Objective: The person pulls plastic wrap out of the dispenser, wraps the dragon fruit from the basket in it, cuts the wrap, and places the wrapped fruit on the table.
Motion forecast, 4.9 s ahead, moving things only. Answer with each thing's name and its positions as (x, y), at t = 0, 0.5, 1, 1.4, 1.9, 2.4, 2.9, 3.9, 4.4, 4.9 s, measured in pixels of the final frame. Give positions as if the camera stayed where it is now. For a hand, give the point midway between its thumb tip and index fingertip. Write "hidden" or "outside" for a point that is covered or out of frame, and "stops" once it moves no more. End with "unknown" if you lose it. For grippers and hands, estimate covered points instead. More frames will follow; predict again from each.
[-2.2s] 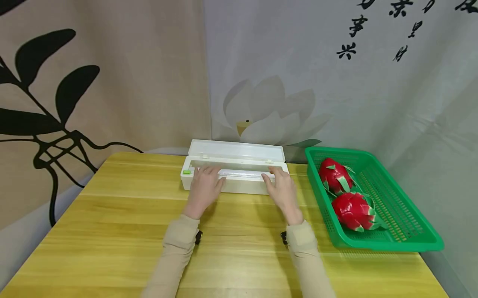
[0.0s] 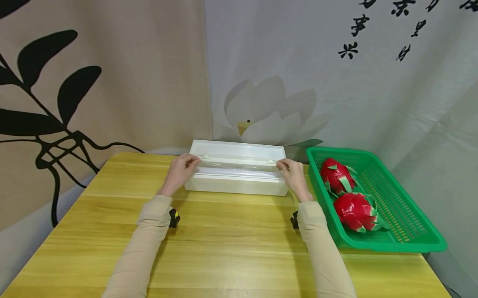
clear plastic wrap sheet: (238, 169) (238, 167) (239, 165) (239, 162) (239, 161) (239, 159) (239, 156) (240, 152) (241, 148) (240, 147)
left hand: (196, 161) (194, 157) (193, 152) (193, 149) (192, 144) (190, 141) (190, 135) (189, 126) (189, 120) (187, 116)
right hand: (272, 163) (274, 160) (277, 156) (278, 152) (280, 149) (282, 145) (285, 141) (291, 131) (295, 126) (297, 122)

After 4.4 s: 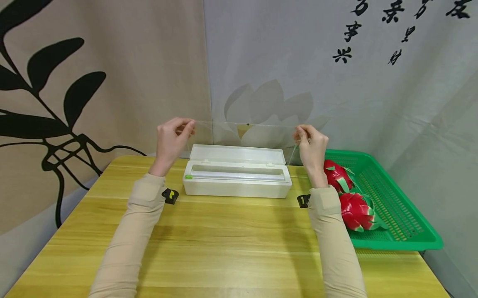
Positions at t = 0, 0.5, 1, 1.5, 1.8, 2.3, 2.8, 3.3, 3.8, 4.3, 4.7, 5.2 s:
clear plastic wrap sheet: (240, 149) (240, 147) (240, 145) (240, 142) (240, 140) (240, 137) (239, 135) (240, 133) (241, 130) (240, 129) (240, 135) (241, 160)
left hand: (191, 122) (189, 118) (188, 114) (187, 108) (185, 105) (183, 101) (181, 95) (181, 89) (179, 84) (178, 81) (174, 91) (165, 138)
right hand: (292, 128) (294, 123) (296, 119) (298, 114) (299, 112) (301, 107) (303, 103) (306, 97) (310, 93) (313, 89) (317, 102) (329, 159)

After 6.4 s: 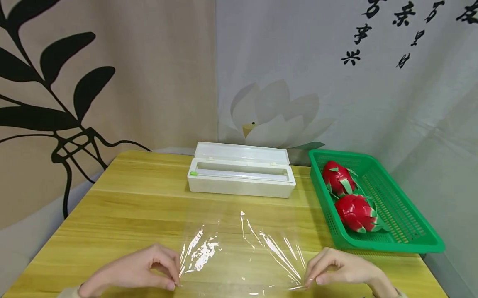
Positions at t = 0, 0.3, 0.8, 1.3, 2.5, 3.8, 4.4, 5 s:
red dragon fruit: (357, 214) (357, 214) (357, 214) (357, 214) (356, 213) (355, 215) (361, 195) (332, 181)
left hand: (171, 286) (173, 292) (176, 292) (185, 293) (191, 285) stops
right hand: (307, 284) (298, 285) (296, 286) (304, 285) (348, 212) (346, 215) (352, 194) (325, 182)

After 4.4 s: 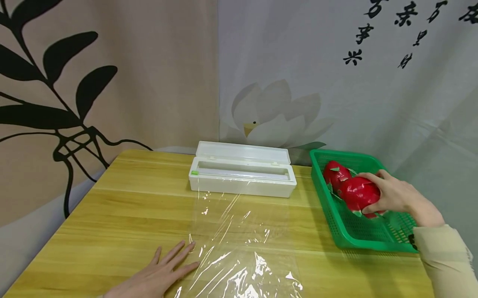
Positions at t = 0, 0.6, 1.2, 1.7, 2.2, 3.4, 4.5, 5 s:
clear plastic wrap sheet: (241, 240) (241, 240) (241, 240) (241, 240) (241, 240) (239, 240) (241, 233) (242, 225)
red dragon fruit: (362, 195) (334, 180) (277, 208) (239, 231) (231, 237) (237, 245) (237, 245) (236, 240)
left hand: (191, 282) (190, 284) (191, 282) (192, 283) (192, 283) (183, 293) (186, 282) (195, 242)
right hand: (353, 194) (327, 181) (272, 207) (236, 229) (223, 235) (278, 284) (290, 276) (281, 238)

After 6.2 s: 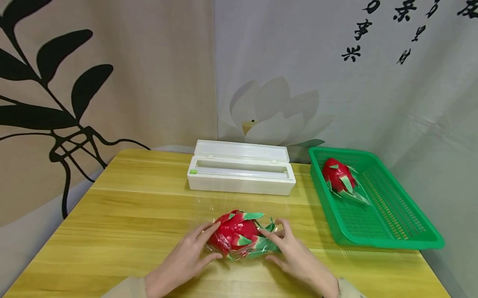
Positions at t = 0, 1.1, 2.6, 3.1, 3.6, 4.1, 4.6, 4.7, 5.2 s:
clear plastic wrap sheet: (240, 220) (243, 206) (232, 203) stops
red dragon fruit: (237, 233) (242, 206) (237, 205) stops
left hand: (217, 238) (223, 195) (193, 169) stops
right hand: (258, 243) (260, 207) (240, 178) (214, 174) (193, 179) (192, 179) (198, 178) stops

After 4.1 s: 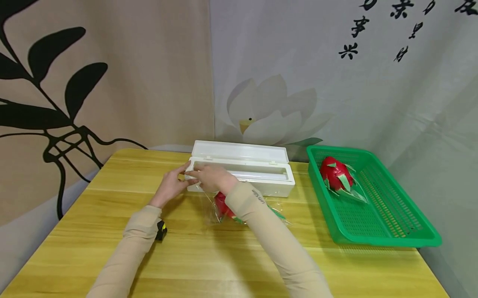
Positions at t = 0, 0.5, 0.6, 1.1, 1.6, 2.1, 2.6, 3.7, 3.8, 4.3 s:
right hand: (189, 179) (195, 178) (195, 178) (198, 179) (199, 178) (204, 178) (233, 179) (301, 185) (293, 183) (283, 180)

